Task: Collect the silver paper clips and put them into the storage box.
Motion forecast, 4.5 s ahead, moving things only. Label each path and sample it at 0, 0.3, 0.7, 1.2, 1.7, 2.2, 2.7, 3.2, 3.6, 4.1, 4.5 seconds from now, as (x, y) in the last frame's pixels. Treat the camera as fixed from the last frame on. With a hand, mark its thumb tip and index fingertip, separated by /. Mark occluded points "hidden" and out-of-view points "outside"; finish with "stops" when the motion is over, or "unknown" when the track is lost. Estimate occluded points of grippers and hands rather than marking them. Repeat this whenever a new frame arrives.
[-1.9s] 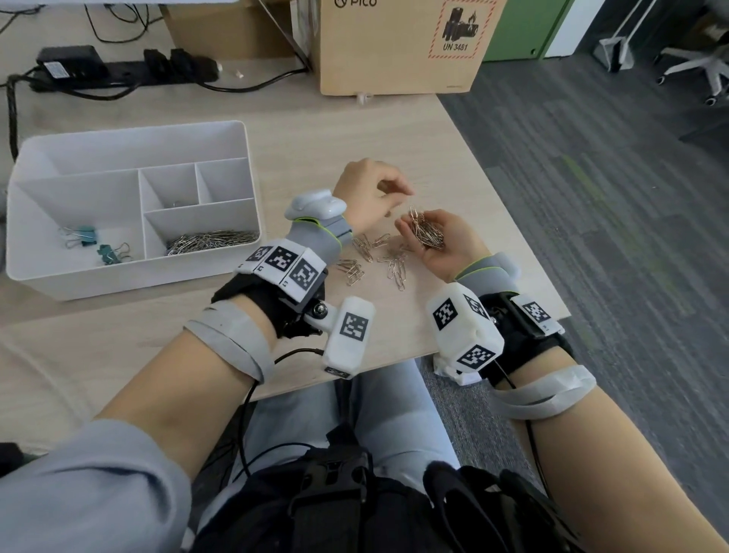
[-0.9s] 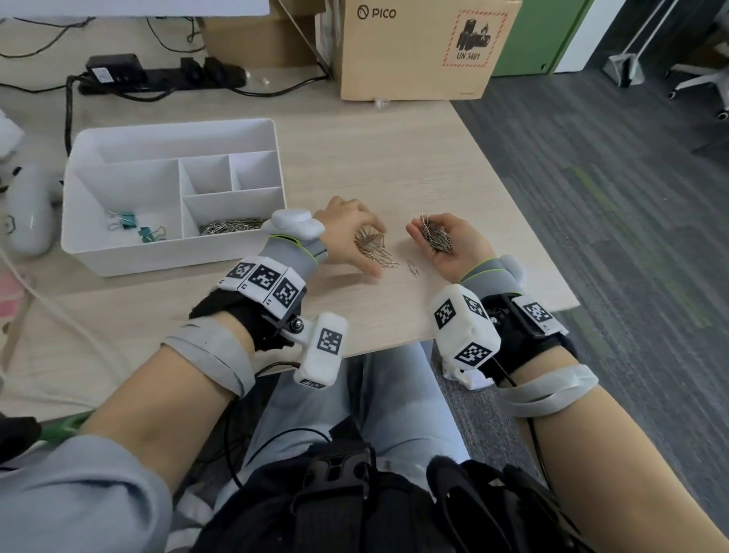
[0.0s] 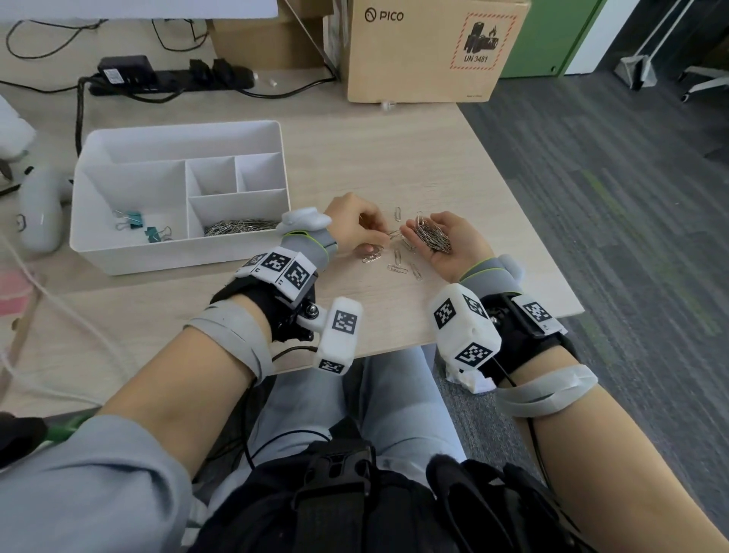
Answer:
large bunch of silver paper clips: (432, 235) (408, 234) (361, 211) (273, 204) (236, 225) hidden hidden hidden hidden hidden hidden
small bunch of silver paper clips: (390, 258) (390, 258) (390, 258) (390, 258) (390, 258) (390, 258) (384, 249) (381, 253) (398, 254) (399, 249) (398, 244)
left hand: (387, 242)/(385, 237) (408, 220)/(406, 211) (358, 190)/(358, 176) (225, 195)/(239, 186) (215, 203)/(240, 192) (253, 191)/(278, 186) (379, 248)/(373, 223) (376, 272)/(371, 240) (382, 267)/(386, 248) (400, 270)/(401, 241) (396, 252)/(393, 243)
right hand: (427, 216)/(422, 217) (401, 208)/(387, 206) (349, 188)/(333, 184) (262, 193)/(249, 194) (258, 183)/(258, 199) (322, 181)/(313, 183) (390, 229)/(388, 233) (399, 248)/(401, 228) (416, 269)/(416, 250) (407, 255)/(405, 246) (403, 250)/(401, 241)

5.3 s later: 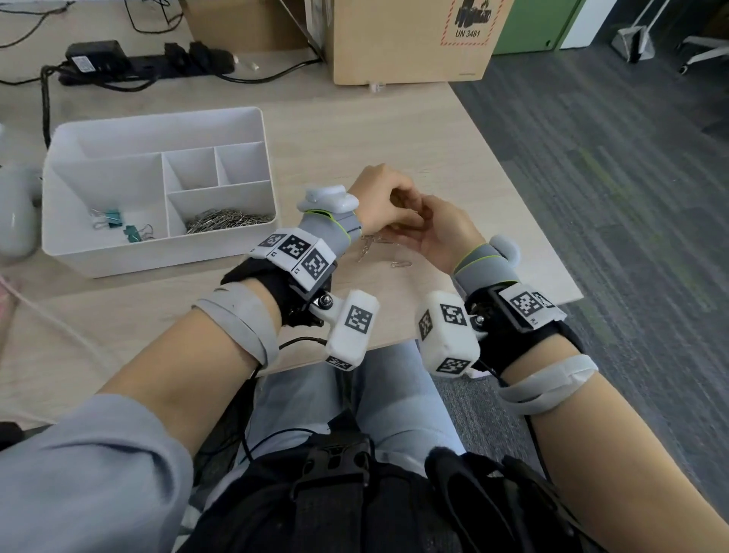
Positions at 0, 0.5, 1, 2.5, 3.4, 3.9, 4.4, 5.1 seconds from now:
small bunch of silver paper clips: (414, 235) (429, 234) (428, 236) (429, 230) (410, 231) (422, 233) (415, 238) (425, 236)
left hand: (420, 222)/(416, 210) (391, 245)/(387, 232) (383, 245)/(382, 243) (378, 227)/(374, 220) (404, 210)/(399, 206) (372, 261)/(366, 253) (370, 255)/(365, 251) (428, 228)/(419, 223)
right hand: (412, 203)/(392, 201) (427, 208)/(413, 212) (425, 213)/(413, 215) (427, 211)/(415, 211) (405, 212)/(394, 210) (421, 213)/(410, 217) (412, 217)/(401, 225) (415, 211)/(406, 209)

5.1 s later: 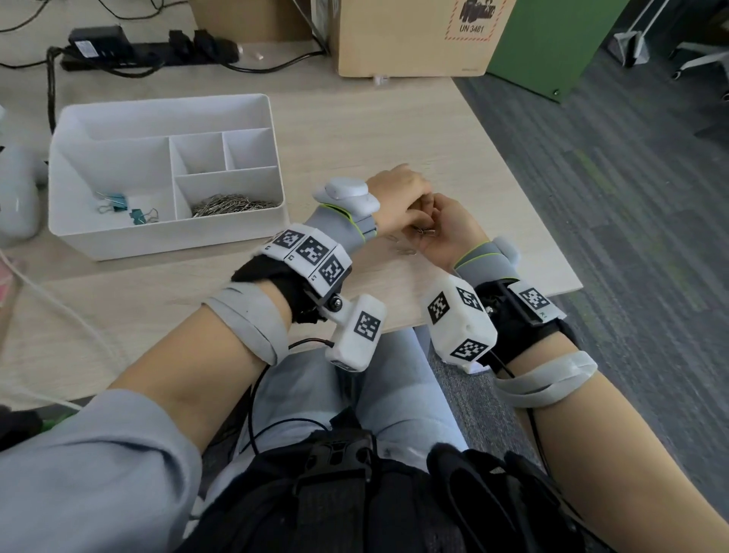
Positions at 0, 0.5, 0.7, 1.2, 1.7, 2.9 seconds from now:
small bunch of silver paper clips: (429, 225) (436, 224) (436, 224) (443, 229) (422, 226) (225, 205)
left hand: (432, 217)/(423, 212) (397, 233)/(392, 225) (395, 234)/(389, 230) (406, 252)/(401, 250) (387, 222)/(382, 220) (205, 174)/(218, 169)
right hand: (419, 200)/(412, 197) (432, 202)/(417, 200) (434, 201)/(420, 201) (441, 206)/(425, 204) (420, 203)/(402, 203) (250, 157)/(238, 175)

